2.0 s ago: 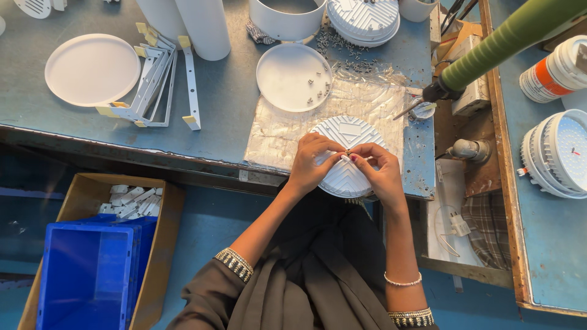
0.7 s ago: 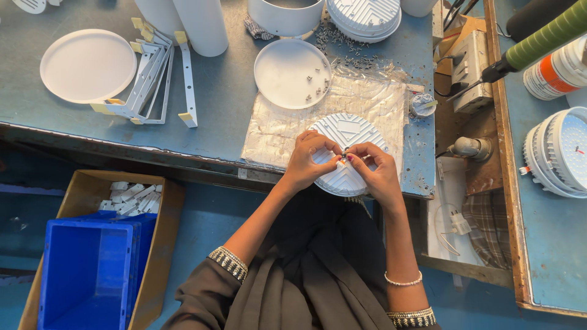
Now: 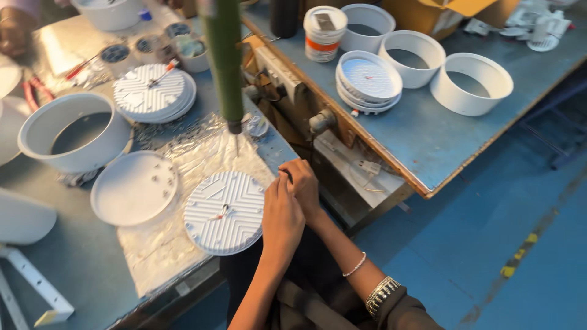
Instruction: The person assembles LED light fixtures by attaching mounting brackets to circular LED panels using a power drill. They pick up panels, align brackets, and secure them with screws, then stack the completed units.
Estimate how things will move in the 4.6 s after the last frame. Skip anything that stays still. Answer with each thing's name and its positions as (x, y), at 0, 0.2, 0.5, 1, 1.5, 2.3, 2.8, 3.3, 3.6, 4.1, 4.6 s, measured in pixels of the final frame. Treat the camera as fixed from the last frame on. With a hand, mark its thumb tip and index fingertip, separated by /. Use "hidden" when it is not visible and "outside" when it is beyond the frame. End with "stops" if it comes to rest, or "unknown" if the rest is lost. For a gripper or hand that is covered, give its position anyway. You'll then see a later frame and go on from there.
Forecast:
green electric screwdriver: (225, 50) (225, 50) (225, 50) (225, 50) (225, 50) (225, 50) (286, 65) (304, 81) (304, 78) (301, 75) (280, 61)
left hand: (292, 197)/(284, 175) (293, 180)/(287, 166) (286, 176)/(278, 164) (293, 170)/(289, 161) (298, 167)/(292, 157) (294, 170)/(289, 165) (296, 171)/(287, 168) (295, 171)/(291, 166) (296, 171)/(291, 167) (295, 170)/(290, 166) (289, 163)/(289, 162)
right hand: (281, 172)/(283, 167) (281, 177)/(283, 169) (285, 175)/(283, 169) (299, 168)/(293, 163) (301, 166)/(295, 160) (250, 52)/(238, 35) (293, 64)/(292, 55) (303, 87)/(307, 76) (301, 88)/(304, 77) (298, 89)/(302, 82) (287, 65)/(289, 57)

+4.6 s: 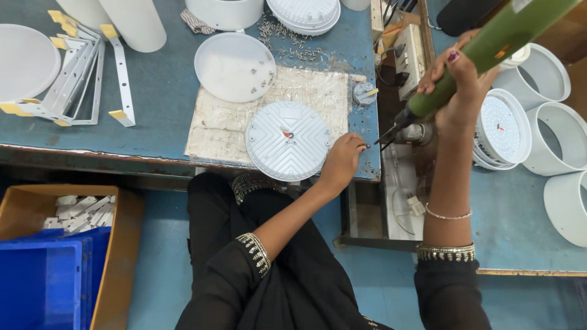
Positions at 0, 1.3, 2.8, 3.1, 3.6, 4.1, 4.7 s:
green electric screwdriver: (491, 44) outside outside outside outside (401, 6) (404, 28)
small black cable clamp: (365, 146) (305, 133) (296, 137) stops
left hand: (363, 147)/(363, 145) (292, 156)/(293, 148) (292, 141)/(290, 138) stops
right hand: (455, 57)/(460, 51) (313, 139)/(311, 131) (311, 142)/(302, 136) stops

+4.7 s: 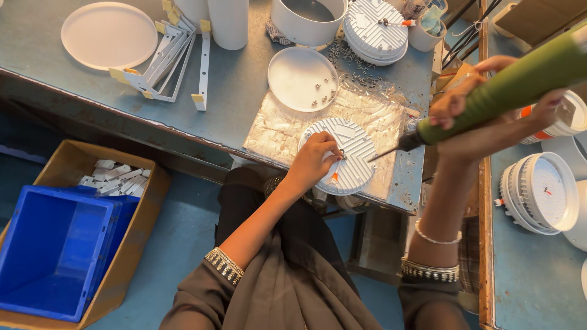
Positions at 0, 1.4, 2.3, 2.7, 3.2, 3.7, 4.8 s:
green electric screwdriver: (514, 87) (450, 72) (456, 72) (458, 88) (448, 74) (448, 68) (468, 76)
left hand: (340, 160)/(337, 157) (338, 161)/(337, 158) (337, 162)/(336, 155) (337, 162)/(336, 157) (321, 137)/(324, 120) (315, 138)/(323, 121) (313, 136)/(320, 121)
right hand: (558, 113)/(475, 88) (451, 102)/(406, 93) (473, 100)/(419, 84) (482, 126)/(418, 105) (399, 103)/(407, 99) (402, 96)/(409, 90) (418, 89)/(426, 92)

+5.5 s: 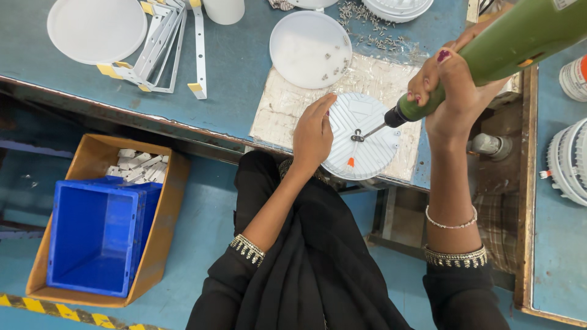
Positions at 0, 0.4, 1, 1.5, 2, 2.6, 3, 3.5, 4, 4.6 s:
green electric screwdriver: (504, 46) (497, 56) (491, 56) (482, 57) (473, 57) (453, 58) (484, 52) (518, 52) (505, 64) (455, 60)
right hand: (449, 55)/(461, 51) (455, 60)/(462, 55) (451, 60)/(456, 65) (450, 61)/(456, 64) (455, 60)/(464, 60) (429, 73)/(446, 67) (429, 76)/(442, 75) (446, 65)/(450, 60) (440, 80)/(450, 71) (428, 92)/(435, 90)

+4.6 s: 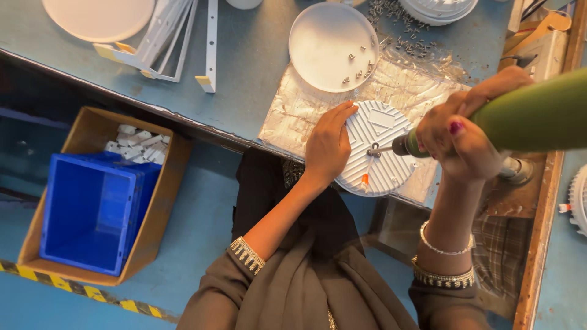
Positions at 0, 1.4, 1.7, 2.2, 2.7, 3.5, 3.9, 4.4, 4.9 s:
green electric screwdriver: (527, 117) outside stops
left hand: (342, 127)/(353, 107) (354, 174)/(359, 166) (363, 135)/(367, 138) (339, 118)/(351, 121) (330, 109)/(338, 111) (335, 115)/(337, 101) stops
right hand: (461, 118)/(471, 117) (433, 176)/(432, 172) (407, 158)/(408, 161) (432, 167)/(409, 161) (404, 165)/(413, 161) (398, 164)/(403, 141) (383, 164)/(372, 141) stops

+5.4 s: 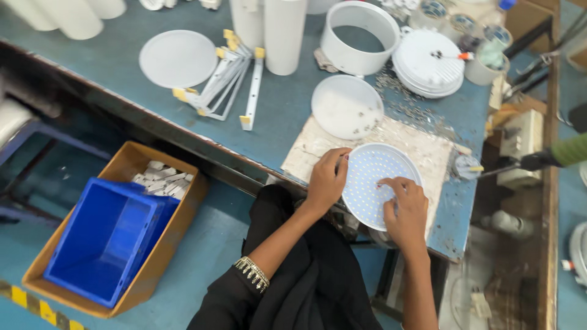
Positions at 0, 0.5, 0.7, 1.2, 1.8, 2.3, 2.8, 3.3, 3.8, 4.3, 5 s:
round white finned LED panel: (381, 186) (381, 184) (381, 183) (382, 182) (382, 179) (380, 183) (380, 188) (380, 188) (380, 188) (370, 184) (417, 200)
round white diffuser cover: (178, 59) (178, 59) (177, 57) (119, 37) (86, 82) (192, 208) (331, 258) (366, 264) (388, 271) (405, 276) (395, 251)
left hand: (346, 158)/(348, 151) (158, 97)/(154, 86) (173, 84)/(167, 71) (86, 23)/(90, 26) (52, 99)/(58, 91) (172, 212)/(173, 197) (307, 264)/(318, 255) (343, 268)/(358, 255) (334, 202)/(333, 182) (387, 157)/(385, 146) (401, 195)/(427, 182)
right hand: (390, 203)/(382, 184) (385, 191)/(391, 190) (383, 189)/(389, 190) (383, 187)/(388, 188) (382, 188)/(387, 188) (384, 190)/(388, 184) (354, 266)/(347, 248) (384, 277)/(380, 264) (423, 294)/(419, 280) (434, 297)/(433, 287) (431, 288)/(423, 280)

